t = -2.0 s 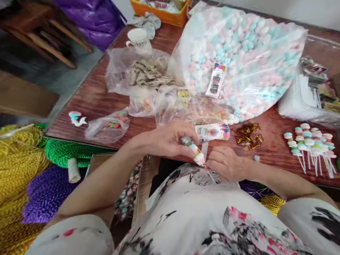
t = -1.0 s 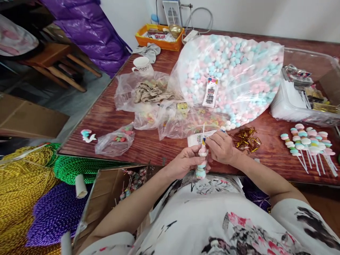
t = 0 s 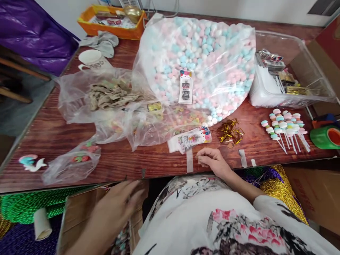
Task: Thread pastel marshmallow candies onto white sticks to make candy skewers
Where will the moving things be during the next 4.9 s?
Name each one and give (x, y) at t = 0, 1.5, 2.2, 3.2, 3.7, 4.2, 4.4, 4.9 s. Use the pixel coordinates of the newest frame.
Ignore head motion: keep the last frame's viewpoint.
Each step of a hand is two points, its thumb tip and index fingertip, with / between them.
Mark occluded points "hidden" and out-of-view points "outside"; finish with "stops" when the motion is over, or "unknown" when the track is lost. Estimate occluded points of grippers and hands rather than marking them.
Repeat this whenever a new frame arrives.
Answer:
pastel marshmallow skewer: hidden (280, 119) (250, 133) (215, 133) (229, 136) (220, 145) (226, 142) (222, 145)
clear printed candy wrapper: (190, 140) (190, 140) (198, 143) (200, 141) (200, 143) (197, 144) (196, 144) (198, 146)
left hand: (156, 185)/(159, 177) (196, 141)/(197, 143) (192, 141)/(192, 143) (195, 149)/(197, 149) (193, 148)/(192, 150) (194, 152)/(194, 152) stops
right hand: (198, 159)/(198, 161) (280, 118)/(277, 119) (269, 130)/(272, 130) (233, 133)/(234, 135) (248, 130)/(248, 133) (237, 135)/(237, 139) (247, 132)/(245, 136) (239, 130)/(239, 134)

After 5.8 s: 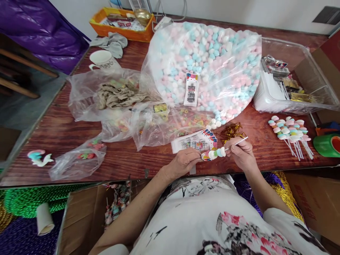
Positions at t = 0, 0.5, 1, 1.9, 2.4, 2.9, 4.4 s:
pastel marshmallow skewer: (217, 153) (205, 153) (201, 153) (191, 154) (197, 151) (192, 162) (194, 165)
clear printed candy wrapper: (203, 156) (194, 157) (192, 158) (182, 160) (187, 156) (181, 168) (186, 170)
left hand: (200, 161)/(202, 161) (210, 164)/(205, 158) (202, 163)/(200, 146) (192, 177)/(185, 167) (196, 161)/(188, 161) (190, 190)/(195, 162) (195, 191)/(191, 177)
right hand: (232, 146)/(230, 148) (219, 149)/(217, 150) (209, 149)/(211, 153) (206, 149)/(202, 149) (205, 144)/(206, 148) (206, 156)/(204, 156) (206, 157)/(210, 156)

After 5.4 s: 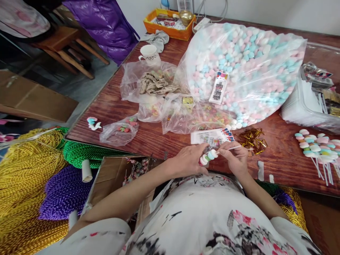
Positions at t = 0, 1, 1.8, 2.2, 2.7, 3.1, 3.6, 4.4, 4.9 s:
pastel marshmallow skewer: (209, 157) (207, 159) (206, 158) (206, 160) (203, 167) (204, 157) (205, 154) (204, 161) (201, 163)
clear printed candy wrapper: (203, 161) (202, 163) (201, 161) (199, 163) (197, 169) (198, 161) (201, 156) (201, 163) (198, 165)
left hand: (208, 173)/(208, 152) (212, 171)/(207, 165) (208, 164)/(201, 164) (208, 177)/(203, 169) (213, 182)/(204, 176) (205, 174)/(201, 166) (211, 164)/(203, 161) (212, 178)/(201, 170) (206, 183)/(198, 172)
right hand: (221, 150)/(225, 152) (215, 157)/(218, 160) (214, 155)/(216, 158) (216, 157)/(217, 157) (213, 165)/(216, 168) (217, 153)/(216, 154) (221, 153)/(218, 153) (215, 156)/(215, 160) (215, 159)/(213, 160)

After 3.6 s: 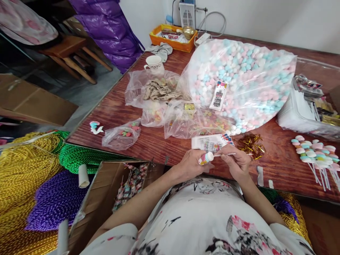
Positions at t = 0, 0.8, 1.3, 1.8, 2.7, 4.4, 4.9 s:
pastel marshmallow skewer: (207, 158) (206, 165) (203, 167) (201, 161) (203, 155) (213, 179) (205, 181)
clear printed candy wrapper: (202, 160) (203, 167) (200, 169) (200, 162) (203, 155) (212, 180) (203, 182)
left hand: (212, 168)/(205, 165) (213, 182)/(203, 175) (207, 187)/(200, 176) (211, 174)/(212, 162) (207, 145)/(207, 149) (223, 172)/(221, 177) (212, 169)/(211, 174)
right hand: (223, 157)/(220, 157) (217, 161)/(216, 164) (217, 163)/(215, 163) (208, 161)/(207, 162) (213, 155)/(215, 147) (218, 167)/(226, 162) unknown

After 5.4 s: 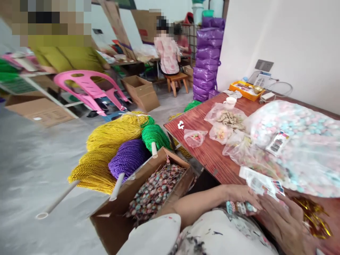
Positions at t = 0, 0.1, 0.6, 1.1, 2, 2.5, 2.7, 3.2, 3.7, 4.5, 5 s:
pastel marshmallow skewer: (243, 208) (243, 209) hidden hidden (262, 186) (268, 180) (273, 180) (259, 180) (269, 179) (263, 174) (262, 179)
clear printed candy wrapper: (241, 208) (241, 209) hidden hidden (263, 186) (269, 180) (274, 180) (260, 180) (270, 178) (265, 175) (262, 179)
gold twist tie: hidden hidden hidden hidden hidden (332, 195) (331, 190) (312, 189) (277, 178) (281, 175) (267, 175)
left hand: (267, 213)/(257, 212) (265, 214)/(257, 214) (252, 196)/(253, 200) (279, 217)/(270, 219) (271, 184)/(265, 183) (278, 179)/(271, 180) (285, 180)/(280, 182) (270, 179)/(264, 179) (281, 174)/(282, 176) (267, 172)/(266, 172) (268, 175)/(268, 179)
right hand: (269, 210)/(272, 204) (266, 211)/(264, 205) (264, 200)/(258, 194) (276, 217)/(270, 213) (329, 202)/(324, 200) outside outside/(335, 194) (318, 192)/(315, 194) (275, 178)/(273, 183) (283, 182)/(281, 180) (269, 178)/(263, 170)

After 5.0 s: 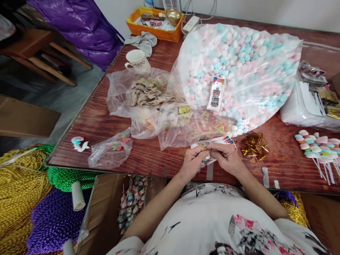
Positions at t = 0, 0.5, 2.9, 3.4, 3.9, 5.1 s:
pastel marshmallow skewer: (206, 159) (209, 158) (218, 152) (218, 142) (215, 154) hidden
clear printed candy wrapper: (206, 159) (209, 158) (218, 152) (218, 141) (215, 154) hidden
left hand: (210, 152)/(212, 153) (213, 151)/(215, 152) (214, 150)/(223, 145) (201, 142)/(210, 137) (217, 162)/(218, 147) unknown
right hand: (213, 152)/(204, 149) (214, 155)/(214, 157) unknown

